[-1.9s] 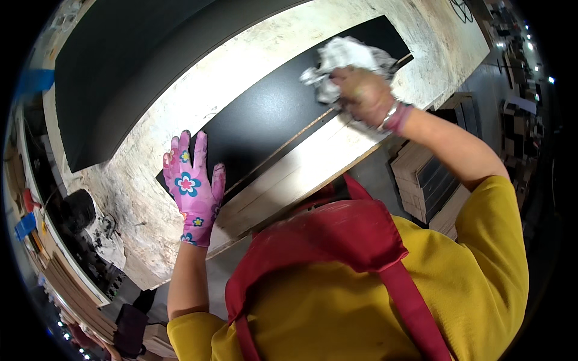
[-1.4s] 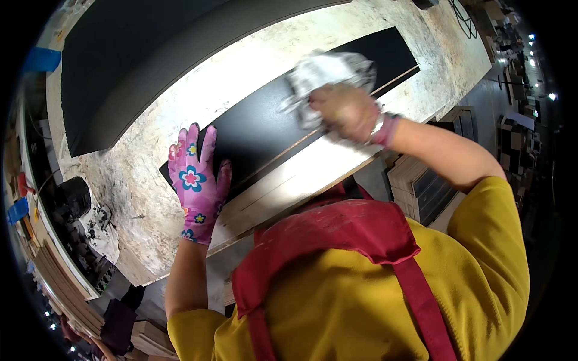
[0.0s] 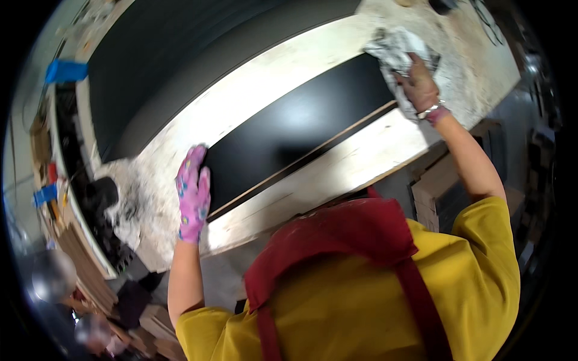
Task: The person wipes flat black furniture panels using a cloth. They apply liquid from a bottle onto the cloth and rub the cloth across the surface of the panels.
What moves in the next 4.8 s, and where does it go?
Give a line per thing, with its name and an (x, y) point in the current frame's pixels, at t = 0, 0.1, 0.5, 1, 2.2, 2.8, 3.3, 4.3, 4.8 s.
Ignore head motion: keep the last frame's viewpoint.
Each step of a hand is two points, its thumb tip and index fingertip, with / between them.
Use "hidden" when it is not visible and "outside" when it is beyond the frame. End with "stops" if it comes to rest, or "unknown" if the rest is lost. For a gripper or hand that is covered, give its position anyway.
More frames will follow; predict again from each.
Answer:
stained white cloth: (402, 56) (406, 58) (207, 177) (458, 82) (447, 42) (419, 71) (418, 67) (440, 58) (435, 64)
long black panel: (298, 128) (298, 128) (298, 128) (298, 128) (304, 140) (309, 143) (297, 159) (294, 116) (296, 127)
left hand: (205, 169)/(199, 148) (195, 166)/(192, 148) (190, 159)/(192, 139) (171, 173)/(154, 158) (164, 244)/(160, 219) (207, 228)/(210, 215) (212, 219)/(218, 205) (197, 205)/(196, 197) (175, 221)/(167, 212)
right hand: (400, 73)/(410, 54) (401, 72)/(411, 53) (222, 206)/(217, 197) (457, 60)/(464, 57) (445, 30)/(431, 15) (404, 72)/(401, 78) (394, 84)/(404, 81) (461, 46)/(460, 43) (431, 53)/(438, 43)

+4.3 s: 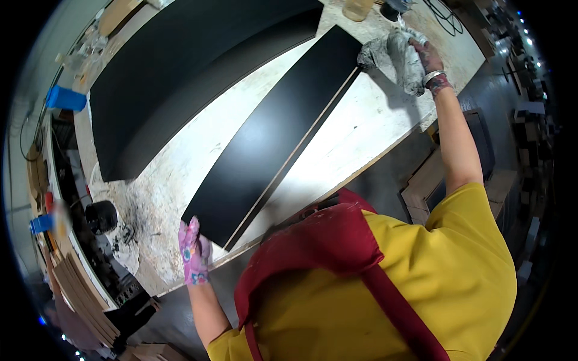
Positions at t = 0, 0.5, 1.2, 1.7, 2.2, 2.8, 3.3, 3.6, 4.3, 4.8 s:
stained white cloth: (396, 60) (389, 64) (387, 59) (383, 49) (402, 55) stops
long black panel: (271, 135) (273, 143) (215, 100) (223, 94) (223, 94) (223, 94) (223, 94) (223, 94) (223, 94) hidden
stack of black panels: (185, 72) (185, 72) (185, 72) (185, 72) (185, 72) (185, 72) (185, 72) (185, 72) (191, 66) (218, 87)
clear bottle of amber liquid: (359, 8) (359, 8) (359, 8) (359, 8) (359, 8) (359, 8) outside (420, 26) (428, 24) (428, 24)
left hand: (192, 223)/(191, 217) (173, 240)/(165, 233) (125, 191)/(121, 186) (121, 188)/(125, 199) (197, 124)/(189, 121) (200, 117)/(199, 117) (184, 127)/(184, 125) (194, 118)/(194, 119) (215, 106)/(210, 107) (217, 140)/(209, 145)
right hand: (411, 42)/(411, 40) (382, 55)/(388, 45) (328, 28)/(328, 18) (381, 74)/(376, 58) outside outside outside (433, 6)/outside outside (242, 3)/(261, 8)

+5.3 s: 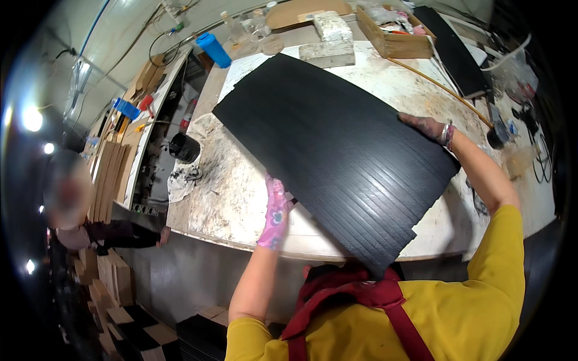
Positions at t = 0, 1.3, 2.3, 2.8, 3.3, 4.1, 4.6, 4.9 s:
stained white cloth: (477, 199) (477, 199) (477, 199) (477, 199) (477, 199) (481, 160) (429, 189) (446, 194)
stack of black panels: (339, 153) (346, 162) (347, 98) (318, 98) stops
long black panel: hidden hidden (367, 135) (334, 135) (346, 136) (357, 202) stops
left hand: (274, 181)/(270, 174) (317, 109)/(310, 103) (323, 46)/(317, 39) (218, 138)/(221, 137) (232, 144)/(222, 140) (249, 181)/(241, 165) (301, 190)/(304, 170) (299, 189)/(303, 169)
right hand: (399, 117)/(394, 127) (354, 240)/(353, 228) (313, 135)/(315, 139) (453, 132)/(457, 124) (447, 133)/(450, 122) (481, 166)/(492, 156) (418, 199)/(423, 195) (432, 202)/(438, 196)

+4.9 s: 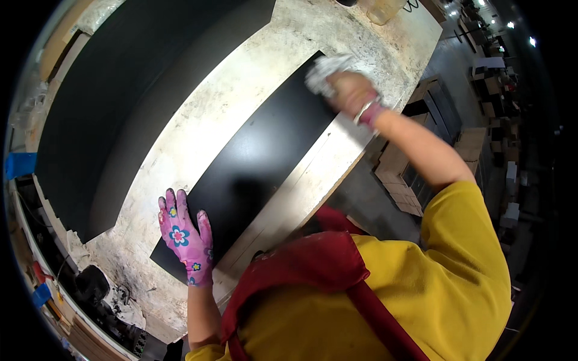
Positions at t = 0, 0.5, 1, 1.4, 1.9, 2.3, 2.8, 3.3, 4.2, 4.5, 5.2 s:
stained white cloth: (334, 77) (282, 120) (257, 145) (265, 107) (296, 92) (376, 67) (330, 88) (347, 64) (285, 71) (309, 78) (362, 69)
long black panel: (253, 162) (250, 168) (245, 167) (245, 170) (244, 168) (251, 160) (256, 153) (254, 153) (251, 157) (248, 158) (238, 160)
left hand: (197, 213)/(179, 192) (199, 212)/(178, 193) (203, 214)/(180, 192) (204, 213)/(181, 190) (203, 210)/(182, 190) (199, 210)/(180, 190) (242, 167)/(235, 135) (243, 167)/(237, 133) (247, 159)/(240, 131) (242, 162)/(236, 134) (162, 267)/(151, 276)
right hand: (328, 95)/(328, 85) (276, 153)/(274, 141) (269, 171)/(261, 153) (267, 132)/(261, 111) (279, 120)/(284, 103) (372, 62)/(382, 53) (334, 102)/(324, 89) (346, 84)/(334, 78) (276, 93)/(262, 89) (305, 101)/(290, 84) (352, 85)/(346, 72)

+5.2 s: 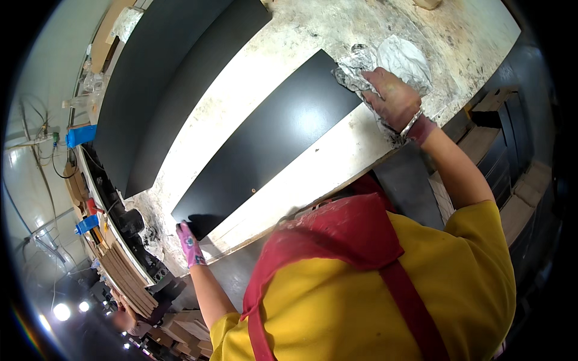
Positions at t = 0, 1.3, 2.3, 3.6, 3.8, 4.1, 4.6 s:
stained white cloth: (384, 72) (352, 67) (339, 70) (200, 195) (302, 80) (416, 76) (429, 54)
long black panel: (266, 144) (247, 162) (266, 147) (271, 136) (260, 148) (263, 133) (258, 129)
left hand: (181, 220)/(175, 223) (156, 260)/(158, 247) (186, 225)/(188, 221) (185, 220)/(189, 212) (186, 219)/(189, 214) (183, 220)/(186, 215) (175, 216)/(177, 211)
right hand: (367, 93)/(364, 76) (338, 85)/(330, 76) (327, 75)/(330, 72) (200, 222)/(200, 219) (289, 87)/(287, 81) (409, 54)/(421, 51) (472, 42)/(461, 29)

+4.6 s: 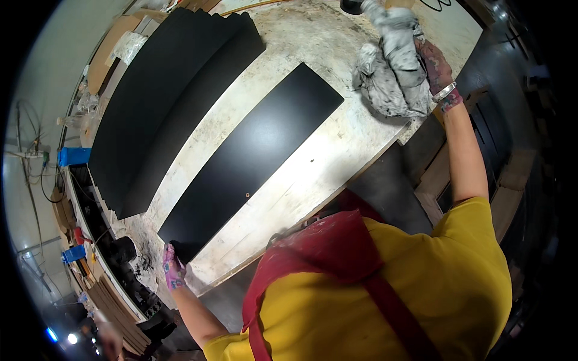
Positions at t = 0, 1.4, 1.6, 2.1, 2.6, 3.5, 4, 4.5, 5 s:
stained white cloth: (395, 68) (390, 83) (381, 77) outside (454, 59) (415, 76) (421, 78) (417, 87) (372, 73)
long black panel: (246, 161) (321, 82) stops
clear bottle of amber liquid: (400, 4) (400, 4) (400, 4) (373, 5) (411, 45) (403, 45) (368, 9) (383, 5) (383, 5)
left hand: (169, 246)/(170, 242) (378, 79)/(371, 79) (374, 81)/(368, 69) (377, 22)/outside (403, 48)/(418, 33) (385, 27)/(409, 33) (378, 20)/outside (374, 46)/(372, 25) (198, 203)/(189, 188)
right hand: (429, 49)/(419, 40) (430, 88)/(392, 77) (415, 83)/(401, 70) (397, 1)/outside (447, 68)/(458, 61) (432, 79)/(416, 66) (431, 87)/(423, 79) (434, 98)/(414, 84) (365, 83)/(367, 64)

